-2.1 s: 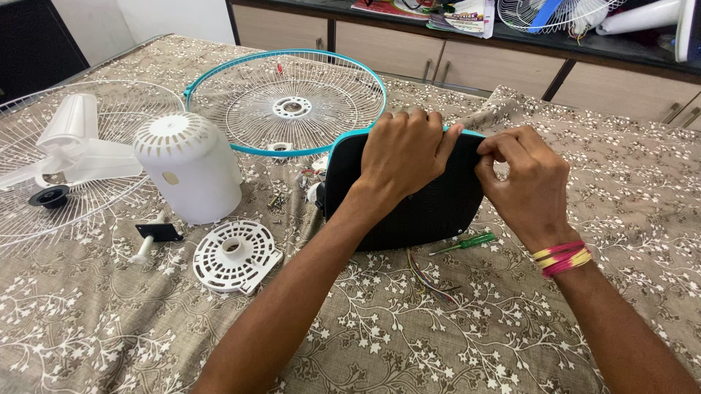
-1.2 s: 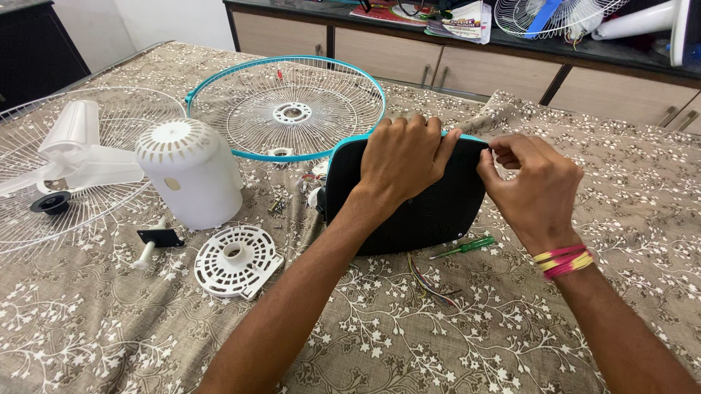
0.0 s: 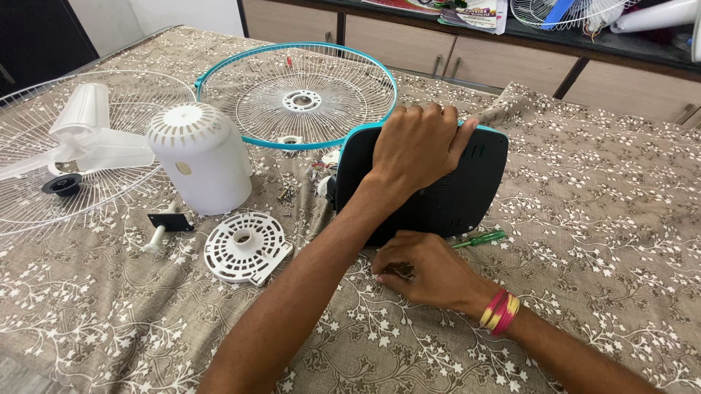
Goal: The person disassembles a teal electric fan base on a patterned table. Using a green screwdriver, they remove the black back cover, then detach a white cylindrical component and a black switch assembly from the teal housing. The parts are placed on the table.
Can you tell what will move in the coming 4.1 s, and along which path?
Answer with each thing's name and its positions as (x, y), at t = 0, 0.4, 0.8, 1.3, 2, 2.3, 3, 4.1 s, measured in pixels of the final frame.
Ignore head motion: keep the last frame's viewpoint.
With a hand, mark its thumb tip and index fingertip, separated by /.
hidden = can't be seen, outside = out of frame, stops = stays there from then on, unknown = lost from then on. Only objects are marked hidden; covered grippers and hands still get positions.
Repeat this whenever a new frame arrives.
teal fan base housing: (359, 128) (363, 131) (370, 128) (527, 8) (453, 101) (462, 110) (463, 117) (453, 115)
black base cover: (432, 192) (426, 193) (435, 194) (525, 113) (488, 173) (481, 176) (490, 171) (488, 162)
green screwdriver: (478, 240) (478, 240) (478, 240) (478, 240) (478, 240) (478, 240) (490, 222) (495, 151)
left hand: (472, 121)/(435, 142) (480, 150)/(434, 137) (479, 175)/(440, 140) (495, 91)/(451, 79) (431, 181)/(417, 149) (440, 152)/(424, 117) (438, 166)/(418, 129) (447, 148)/(435, 118)
right hand: (379, 283)/(377, 272) (431, 230)/(431, 223) (498, 202)/(516, 193) (547, 165)/(562, 150) (500, 124)/(494, 98) (488, 160)/(493, 134) (477, 227)/(484, 220) (480, 157)/(489, 148)

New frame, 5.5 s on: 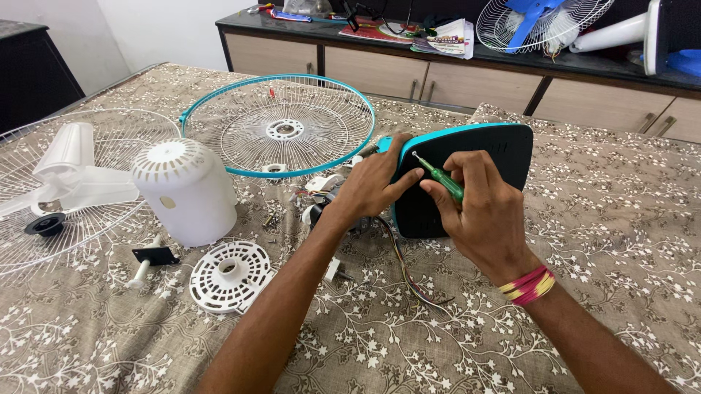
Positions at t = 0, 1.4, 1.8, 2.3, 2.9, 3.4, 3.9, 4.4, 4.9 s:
teal fan base housing: (422, 138) (427, 137) (426, 137) (427, 136) (427, 136) (427, 137) (441, 134) (441, 134) (411, 154)
green screwdriver: (440, 176) (453, 165) (444, 176) (445, 172) (450, 165) (442, 163) (449, 163) (488, 140) (470, 169)
left hand: (419, 171)/(407, 136) (421, 173)/(407, 137) (421, 172)/(407, 136) (421, 173)/(407, 136) (421, 174)/(408, 137) (422, 173)/(407, 137) (416, 164)/(421, 140) (422, 156)/(415, 155) (406, 171)/(409, 172)
right hand: (422, 184)/(451, 168) (445, 166)/(463, 163) (438, 183)/(442, 170) (443, 179)/(448, 171) (442, 169)/(460, 158) (446, 179)/(446, 164) (455, 168)/(454, 160) (492, 142)/(495, 143) (468, 170)/(478, 160)

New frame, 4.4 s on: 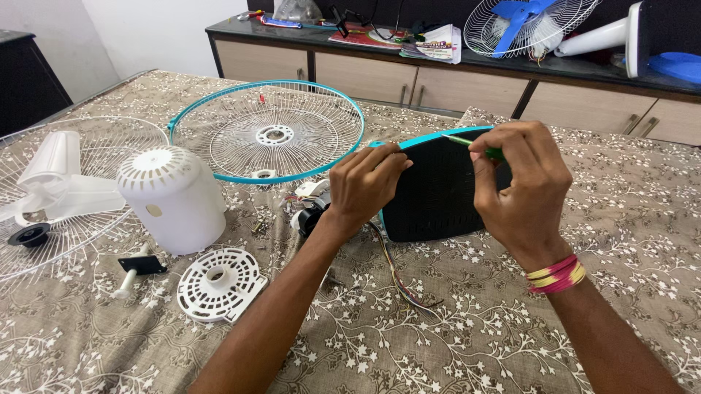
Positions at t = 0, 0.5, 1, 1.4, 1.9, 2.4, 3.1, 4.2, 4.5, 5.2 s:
teal fan base housing: (418, 140) (389, 159) (389, 159) (389, 159) (389, 159) (418, 153) (454, 133) (472, 178) (467, 180) (462, 179)
black base cover: (445, 186) (449, 187) (449, 187) (449, 187) (449, 187) (462, 187) (458, 182) (496, 234) (566, 227) (574, 231)
green screwdriver: (471, 144) (455, 172) (420, 217) (408, 252) (426, 283) (474, 297) stops
left hand: (409, 160)/(403, 159) (394, 175)/(397, 177) (352, 276)/(356, 271) (346, 267)/(355, 266) (362, 221)/(370, 216) (418, 174)/(394, 147) (427, 181)/(416, 141) (393, 165)/(406, 130) (397, 157)/(394, 140) (402, 174)/(392, 142)
right hand: (476, 146)/(478, 147) (454, 174)/(463, 164) (405, 238)/(405, 226) (410, 261)/(408, 250) (440, 299)/(424, 276) (492, 179)/(519, 157) (479, 171)/(516, 135) (556, 211)/(547, 205) (646, 187)/(630, 178) (642, 227)/(620, 209)

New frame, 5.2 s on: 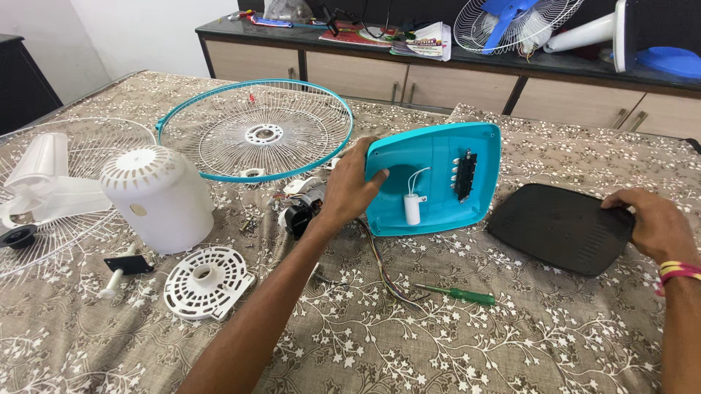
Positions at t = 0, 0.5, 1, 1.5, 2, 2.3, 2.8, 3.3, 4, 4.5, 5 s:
teal fan base housing: (433, 178) (433, 180) (435, 181) (437, 181) (445, 180) (461, 176) (464, 176) (462, 175) (455, 172) (448, 172) (444, 171)
white cylindrical capacitor: (412, 209) (412, 209) (412, 209) (419, 211) (428, 210) (457, 206) (460, 209) (460, 207) (445, 205) (436, 206) (440, 208)
left hand: (386, 174)/(375, 141) (387, 177)/(376, 142) (390, 162)/(378, 142) (376, 149)/(377, 139) (385, 168)/(389, 141) (415, 201)/(416, 151) (436, 224)/(415, 156) (433, 221)/(412, 154) (410, 211)/(396, 149) (378, 199)/(377, 145) (422, 231)/(438, 201)
right hand: (628, 223)/(606, 205) (612, 212)/(587, 201) (438, 202)/(441, 192) (420, 216)/(426, 201) (429, 223)/(443, 179) (457, 219)/(468, 180) (457, 220)/(470, 183) (450, 217)/(457, 195) (441, 225)/(449, 187) (451, 212)/(456, 197) (465, 315)/(478, 294)

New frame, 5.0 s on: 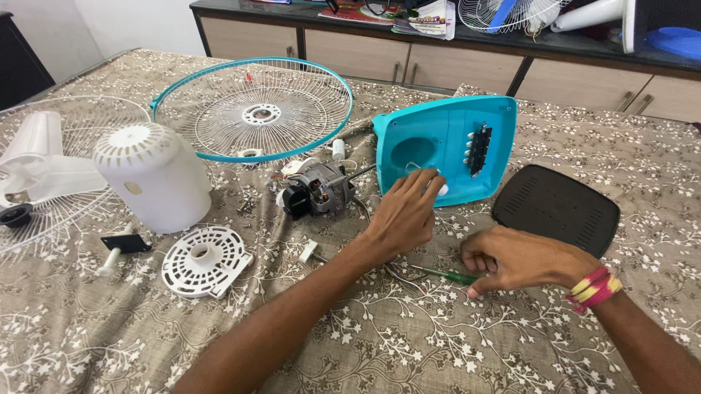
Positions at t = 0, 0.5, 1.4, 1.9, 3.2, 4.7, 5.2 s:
green screwdriver: (451, 276) (467, 231) (487, 200) (484, 201) (483, 201) (464, 194) (458, 197)
left hand: (423, 210)/(438, 180) (441, 197)/(427, 173) (408, 199)/(412, 182) (409, 200)/(408, 187) (415, 206)/(414, 204) (430, 189)/(420, 176) (431, 188)/(420, 175)
right hand: (464, 293)/(478, 273) (484, 228)/(478, 228) (505, 207)/(489, 195) (504, 208)/(489, 196) (503, 208)/(489, 197) (457, 194)/(469, 188) (453, 199)/(464, 191)

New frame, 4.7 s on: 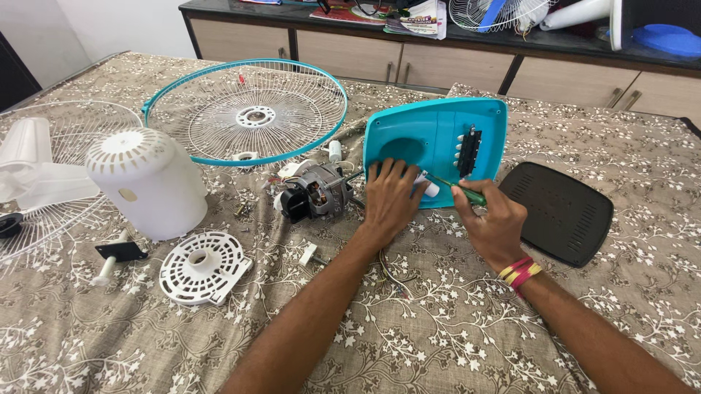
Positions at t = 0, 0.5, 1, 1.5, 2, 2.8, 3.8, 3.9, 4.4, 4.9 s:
green screwdriver: (460, 190) (454, 193) (439, 196) (435, 192) (441, 197) (447, 187) (434, 185) stops
right hand: (454, 190)/(465, 185) (449, 195)/(460, 188) (433, 203)/(444, 192) (423, 202)/(438, 186) (433, 199)/(437, 192) (435, 188)/(456, 185) (432, 194)/(444, 190) (437, 197)/(443, 190) (437, 190)/(448, 177) (435, 196)/(449, 171)

